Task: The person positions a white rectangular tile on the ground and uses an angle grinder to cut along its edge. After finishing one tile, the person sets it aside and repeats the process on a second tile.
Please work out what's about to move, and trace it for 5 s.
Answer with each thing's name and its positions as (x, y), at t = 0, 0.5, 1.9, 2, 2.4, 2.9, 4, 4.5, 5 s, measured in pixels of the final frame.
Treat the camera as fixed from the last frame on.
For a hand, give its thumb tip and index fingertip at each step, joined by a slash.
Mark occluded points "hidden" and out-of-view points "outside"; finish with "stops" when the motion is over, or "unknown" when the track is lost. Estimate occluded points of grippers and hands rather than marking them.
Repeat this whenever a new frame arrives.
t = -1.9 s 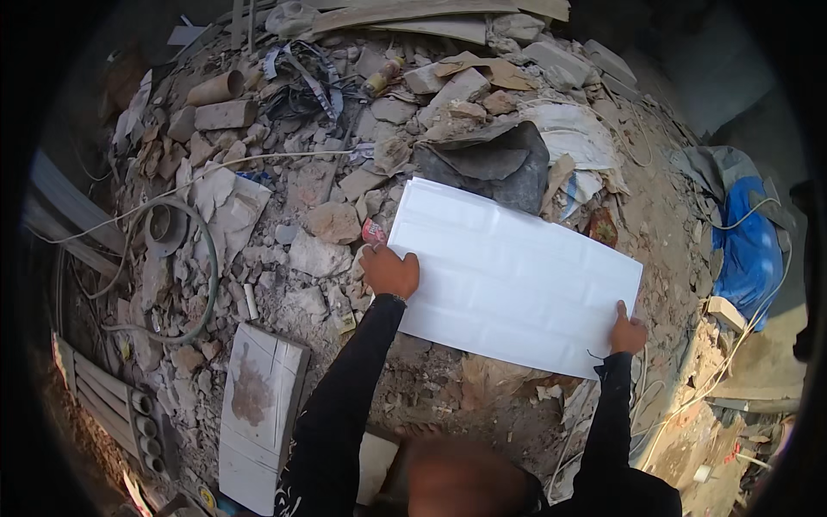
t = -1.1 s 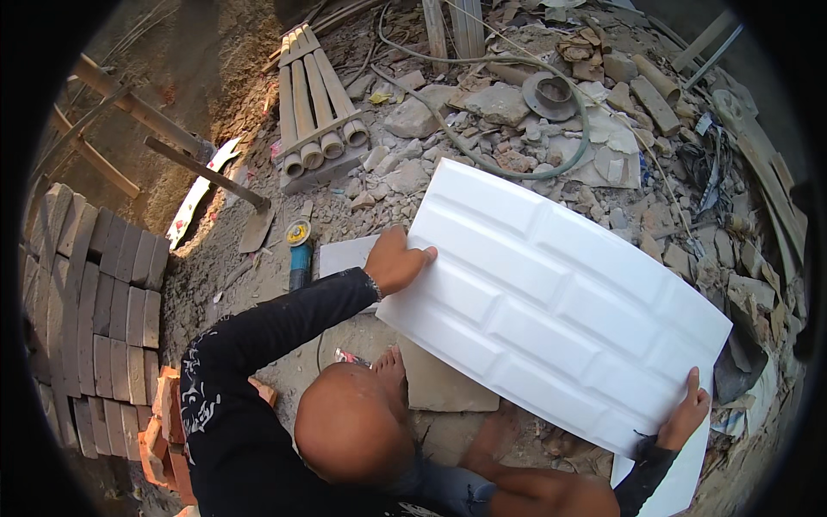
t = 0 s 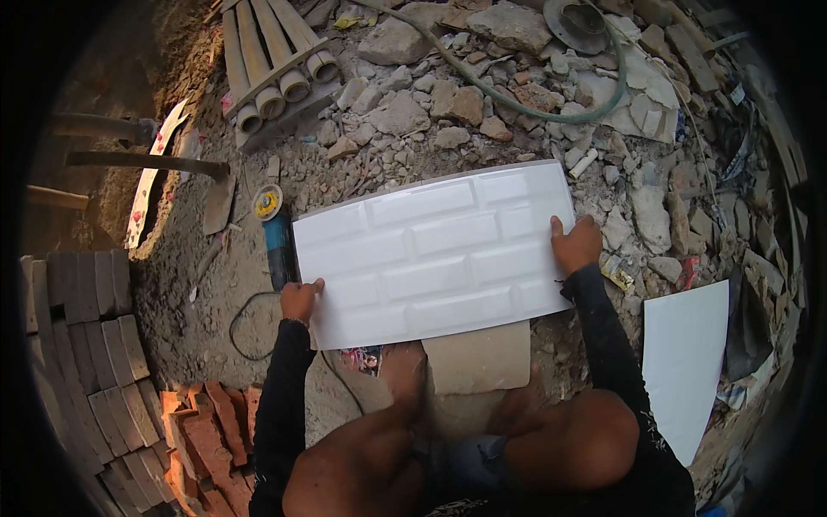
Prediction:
white brick-pattern tile: (437, 256) (438, 252) (444, 236) stops
teal angle grinder: (277, 238) (277, 238) (274, 234) (270, 233) (276, 267) (679, 328) (627, 312) (587, 316) (605, 257)
left hand: (318, 281)/(312, 292) (312, 276)/(307, 284) (296, 249)/(273, 255) (284, 250)/(262, 257) (296, 307)/(277, 283) (540, 331)/(511, 269) (577, 343)/(572, 323) (556, 347)/(549, 331) (525, 330)/(522, 311)
right hand: (555, 221)/(581, 224) (552, 226)/(572, 231) (632, 266)/(634, 266) (635, 268)/(638, 267) (453, 320)/(451, 285) (546, 294)/(538, 284) (579, 319)/(583, 295) (544, 330)/(558, 316) (531, 278)/(552, 254)

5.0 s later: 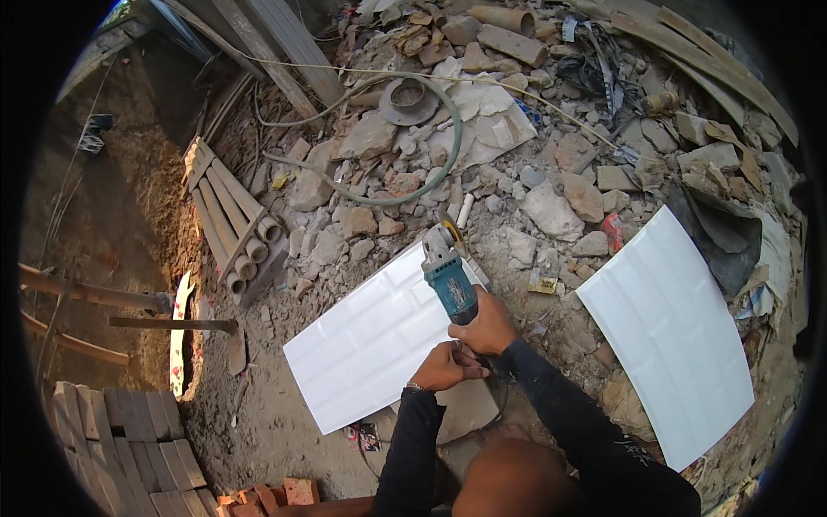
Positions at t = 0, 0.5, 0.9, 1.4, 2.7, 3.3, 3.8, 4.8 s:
teal angle grinder: (451, 284) (425, 254) stops
left hand: (477, 371)/(472, 357) (441, 256)/(437, 259) stops
right hand: (445, 328)/(465, 300) (431, 297)/(449, 277) (435, 297)/(451, 278) stops

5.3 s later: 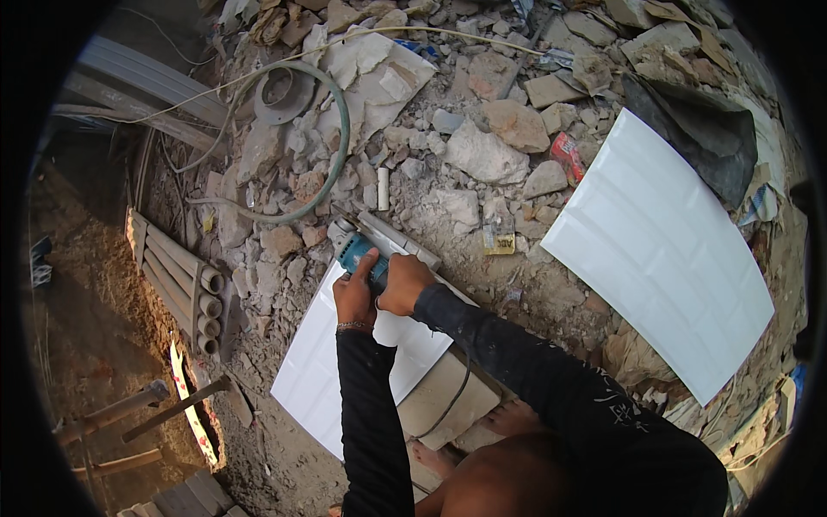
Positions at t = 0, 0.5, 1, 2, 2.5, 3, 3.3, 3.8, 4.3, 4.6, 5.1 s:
teal angle grinder: (360, 256) (360, 257) (363, 260) (367, 263) (368, 264) (370, 265) (372, 266) (374, 267) (377, 270) stops
left hand: (373, 254)/(374, 256) (374, 256)/(375, 256) (377, 258)/(377, 259) (380, 262)/(383, 263) (383, 263)/(384, 262) (385, 265)/(386, 264) (387, 266)/(388, 266) (389, 266)/(390, 267) (392, 270)/(392, 270) stops
right hand: (386, 299)/(397, 275) (387, 301)/(397, 277) (386, 303)/(400, 278) (396, 305)/(404, 283) (398, 307)/(405, 284) (400, 308)/(408, 285) stops

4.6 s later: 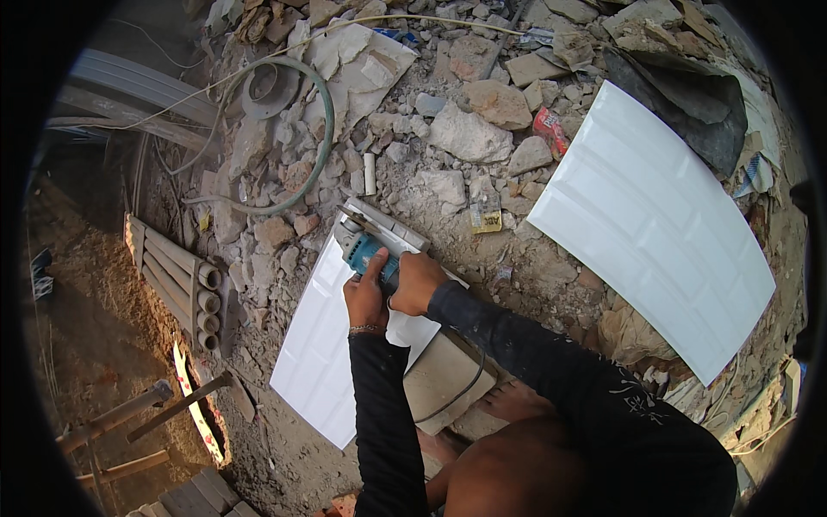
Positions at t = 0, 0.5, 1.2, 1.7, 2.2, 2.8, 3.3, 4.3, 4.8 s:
teal angle grinder: (367, 255) (370, 256) (374, 259) (375, 259) (378, 262) (382, 265) (384, 266) (390, 270) (393, 273)
left hand: (382, 254)/(383, 254) (385, 255)/(386, 256) (390, 258)/(392, 260) (392, 260)/(392, 261) (394, 262)/(396, 262) (398, 264)/(400, 265) (402, 267)/(403, 268) (405, 269)/(407, 270) (409, 272)/(411, 274)
right hand: (399, 298)/(408, 274) (402, 299)/(412, 275) (406, 303)/(416, 278) (408, 304)/(418, 279) (411, 306)/(421, 281) (416, 308)/(423, 282) (419, 311)/(427, 284) (423, 314)/(431, 287) (427, 317)/(434, 290)

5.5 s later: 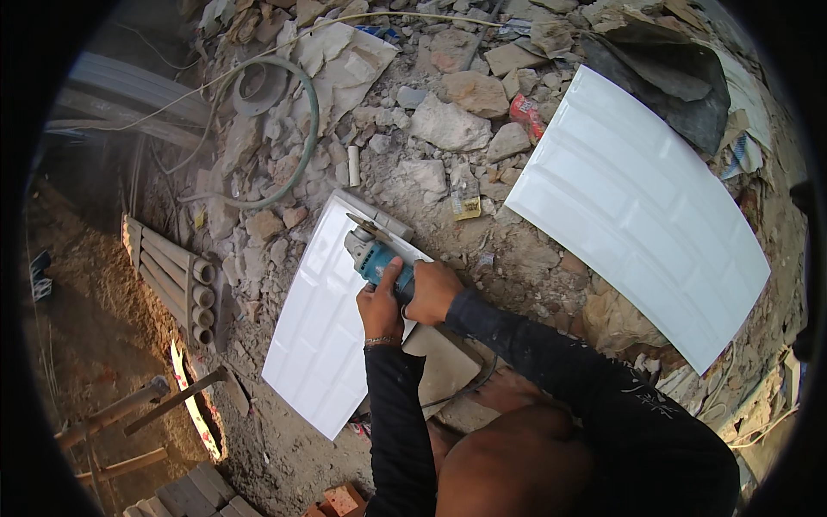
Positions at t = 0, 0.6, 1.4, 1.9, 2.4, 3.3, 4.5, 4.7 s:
teal angle grinder: (380, 262) (383, 265) (385, 267) (389, 269) (391, 271) (398, 276) (407, 283) (408, 284)
left hand: (395, 262)/(398, 264) (399, 264)/(400, 266) (402, 266)/(403, 268) (407, 270)/(406, 272) (408, 271)/(407, 272) (416, 277)/(416, 279) (426, 284)/(424, 283) (426, 283)/(425, 283)
right hand: (414, 307)/(422, 281) (417, 310)/(425, 284) (419, 312)/(427, 285) (425, 314)/(433, 290) (425, 315)/(433, 289) (435, 321)/(441, 294) (442, 329)/(450, 302) (443, 329)/(452, 302)

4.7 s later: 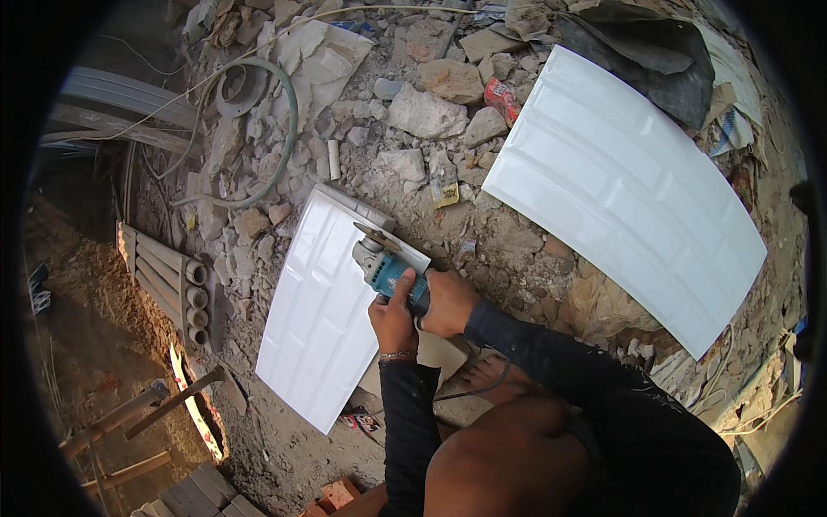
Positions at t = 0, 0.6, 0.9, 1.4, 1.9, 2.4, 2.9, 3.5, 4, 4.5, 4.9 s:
teal angle grinder: (390, 274) (393, 275) (394, 276) (398, 278) (401, 281) (404, 283) (407, 285) (411, 288) (415, 289) stops
left hand: (408, 273)/(407, 272) (410, 274)/(409, 274) (412, 275)/(411, 275) (415, 277)/(413, 279) (418, 281)/(417, 281) (422, 283)/(420, 285) (424, 284)/(423, 286) (429, 287)/(427, 288) (431, 290)/(429, 289) stops
right hand: (427, 318)/(436, 291) (430, 319)/(438, 293) (429, 321)/(440, 293) (434, 321)/(443, 296) (438, 324)/(446, 298) (441, 326)/(450, 300) (441, 328)/(451, 301) (447, 332)/(456, 304) (450, 333)/(456, 303) stops

